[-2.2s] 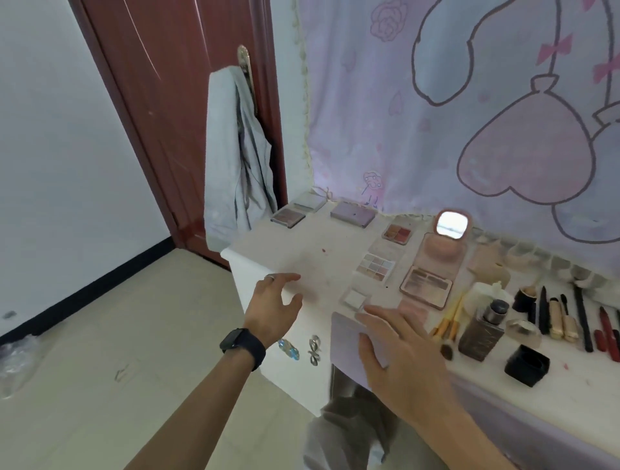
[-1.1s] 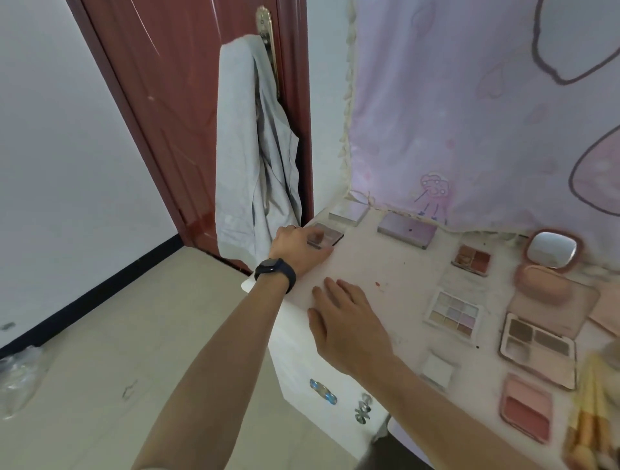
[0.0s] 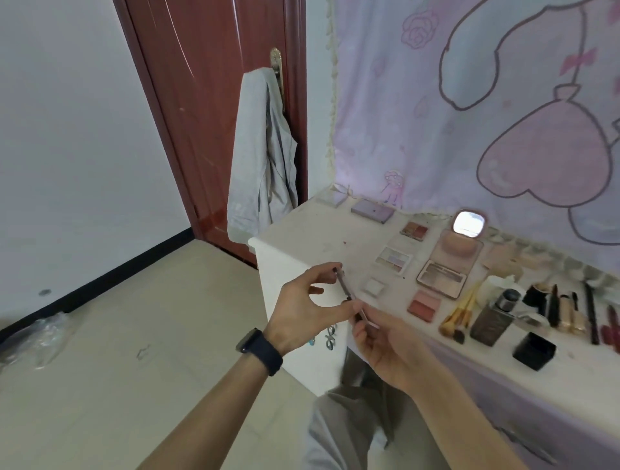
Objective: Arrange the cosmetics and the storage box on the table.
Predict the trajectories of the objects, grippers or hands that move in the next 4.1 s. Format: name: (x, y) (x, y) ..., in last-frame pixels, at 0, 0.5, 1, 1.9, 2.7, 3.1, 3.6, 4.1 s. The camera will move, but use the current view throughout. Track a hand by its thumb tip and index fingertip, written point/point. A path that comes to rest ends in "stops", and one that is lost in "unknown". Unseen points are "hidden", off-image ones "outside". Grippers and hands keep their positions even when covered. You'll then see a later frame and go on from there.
brown nine-pan eyeshadow palette: (350, 295) (373, 314) (378, 323) (385, 330) (379, 332) (384, 332) (374, 338) (364, 335)
left hand: (359, 305)/(343, 265) (392, 347)/(383, 284) (390, 320)/(384, 294) (382, 319)/(376, 297) (393, 334)/(389, 306) (395, 333)/(394, 311) (382, 338)/(383, 315) (366, 327)/(374, 312)
right hand: (356, 308)/(344, 310) (381, 314)/(372, 313) (385, 325)/(379, 304) (386, 340)/(385, 303) (388, 348)/(389, 309) (392, 340)/(383, 314) (383, 344)/(376, 315) (389, 326)/(373, 326)

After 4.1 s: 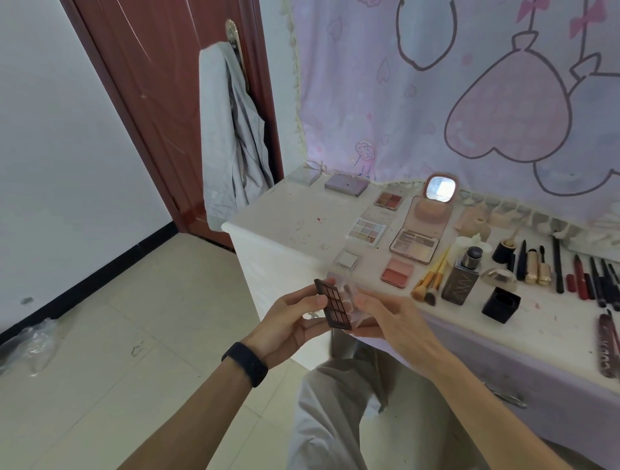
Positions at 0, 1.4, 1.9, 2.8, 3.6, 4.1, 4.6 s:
brown nine-pan eyeshadow palette: (333, 304) (323, 305) (305, 236) (314, 235) (307, 238) stops
left hand: (330, 296)/(340, 281) (331, 327)/(332, 276) (314, 241)/(298, 227) (327, 237)/(307, 228) (289, 193)/(285, 182) (311, 185)/(306, 178) (296, 194)/(296, 185)
right hand: (353, 292)/(340, 295) (354, 284)/(340, 287) (351, 311)/(352, 287) (353, 311)/(352, 284) (350, 302)/(350, 279) (355, 304)/(352, 279) (354, 308)/(352, 280)

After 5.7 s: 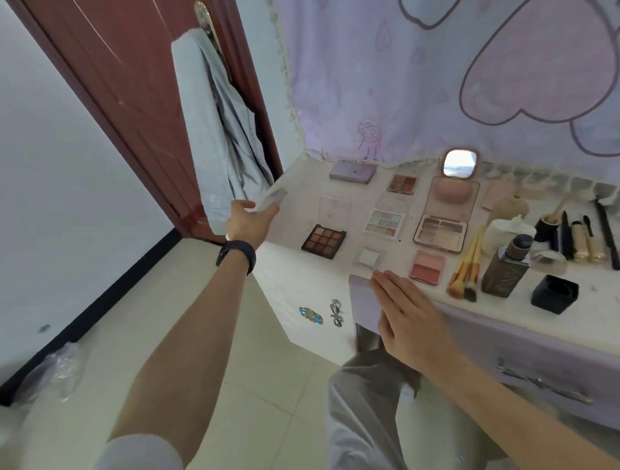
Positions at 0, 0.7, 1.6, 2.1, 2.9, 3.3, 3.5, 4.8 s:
silver square highlighter compact: (270, 201) (408, 272) (464, 303) (426, 301) (410, 296) (399, 295) (401, 284) (406, 291)
left hand: (281, 196)/(256, 205) (419, 305)/(390, 235) (470, 297)/(437, 242) (421, 291)/(405, 248) (413, 296)/(403, 262) (405, 295)/(387, 249) (423, 325)/(398, 226) (402, 280)/(393, 255)
right hand: (384, 311)/(376, 280) (427, 264)/(418, 256) (445, 292)/(432, 273) (414, 300)/(411, 275) (406, 290)/(395, 267) (397, 291)/(389, 259) (398, 275)/(381, 260) (403, 305)/(386, 260)

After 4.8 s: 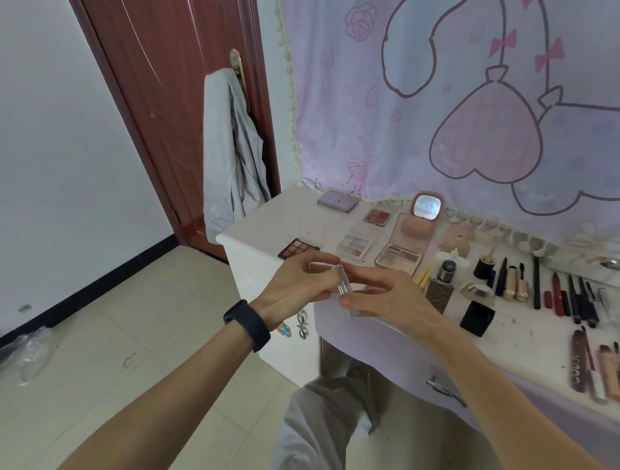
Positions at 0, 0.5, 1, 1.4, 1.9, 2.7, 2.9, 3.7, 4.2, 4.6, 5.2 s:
silver square highlighter compact: (343, 285) (340, 285) (326, 292) (319, 296) (310, 295) (285, 226) (261, 198) (265, 217) (257, 224) stops
lilac rectangular powder compact: (338, 201) (338, 201) (338, 201) (338, 201) (338, 201) (338, 201) (338, 201) (338, 201) (332, 197) (334, 201) (317, 166)
left hand: (341, 276)/(343, 260) (330, 270)/(334, 252) (300, 280)/(315, 267) (325, 300)/(318, 280) (314, 301)/(308, 277) (290, 251)/(292, 221) (265, 217)/(258, 196) (271, 222)/(258, 214) (314, 249)/(299, 221) (312, 253)/(294, 225) (299, 174)/(290, 177)
right hand: (340, 297)/(335, 262) (346, 278)/(343, 256) (351, 259)/(350, 259) (342, 261)/(336, 267) (337, 260)/(333, 264) (294, 196)/(287, 213) (295, 164)/(290, 182) (319, 214)/(320, 222) (334, 207)/(341, 194) (333, 208)/(347, 194) (315, 167)/(329, 167)

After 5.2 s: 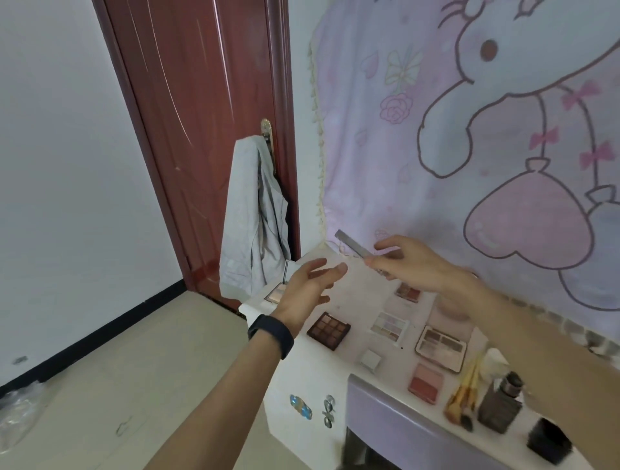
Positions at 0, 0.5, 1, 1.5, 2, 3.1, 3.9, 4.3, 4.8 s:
lilac rectangular powder compact: (360, 251) (393, 337) (428, 422) (429, 417) (402, 426) (398, 412) (397, 417) (379, 392) (368, 389)
left hand: (345, 264)/(329, 260) (406, 373)/(388, 310) (425, 455)/(443, 406) (411, 438)/(396, 384) (409, 413)/(403, 388) (398, 406)/(391, 359) (399, 416)/(389, 354) (370, 390)/(373, 364) (348, 398)/(348, 352)
right hand: (363, 259)/(371, 250) (442, 323)/(416, 329) (432, 388)/(413, 383) (433, 391)/(417, 386) (424, 426)/(409, 393) (412, 415)/(399, 403) (400, 409)/(376, 397) (401, 381)/(387, 394) (409, 364)/(398, 364)

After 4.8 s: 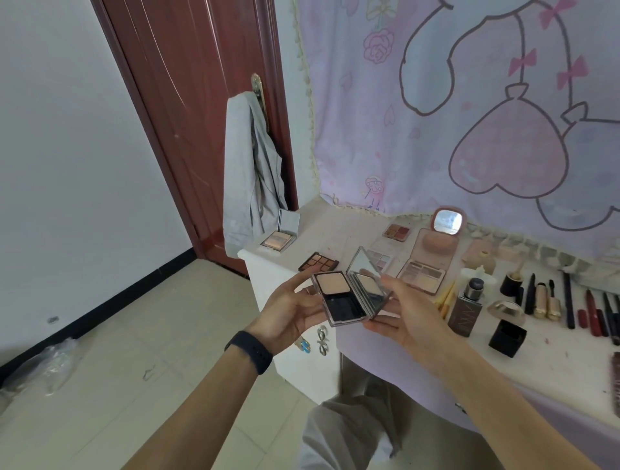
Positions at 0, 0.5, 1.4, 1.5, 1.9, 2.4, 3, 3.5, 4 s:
lilac rectangular powder compact: (342, 296) (353, 293) (341, 205) (343, 209) (345, 220) (341, 220) (340, 219) (328, 211) (328, 211)
left hand: (325, 304)/(328, 271) (354, 325)/(345, 267) (359, 202)/(338, 197) (359, 208)/(347, 191) (354, 223)/(350, 201) (353, 222)/(347, 198) (350, 210)/(326, 203) (382, 201)/(382, 188) (525, 377)/(533, 354)
right hand: (378, 273)/(370, 277) (370, 272)/(365, 273) (376, 210)/(381, 208) (372, 216)/(379, 212) (362, 229)/(374, 228) (360, 231)/(370, 223) (375, 214)/(376, 212) (460, 190)/(443, 182) outside/(606, 427)

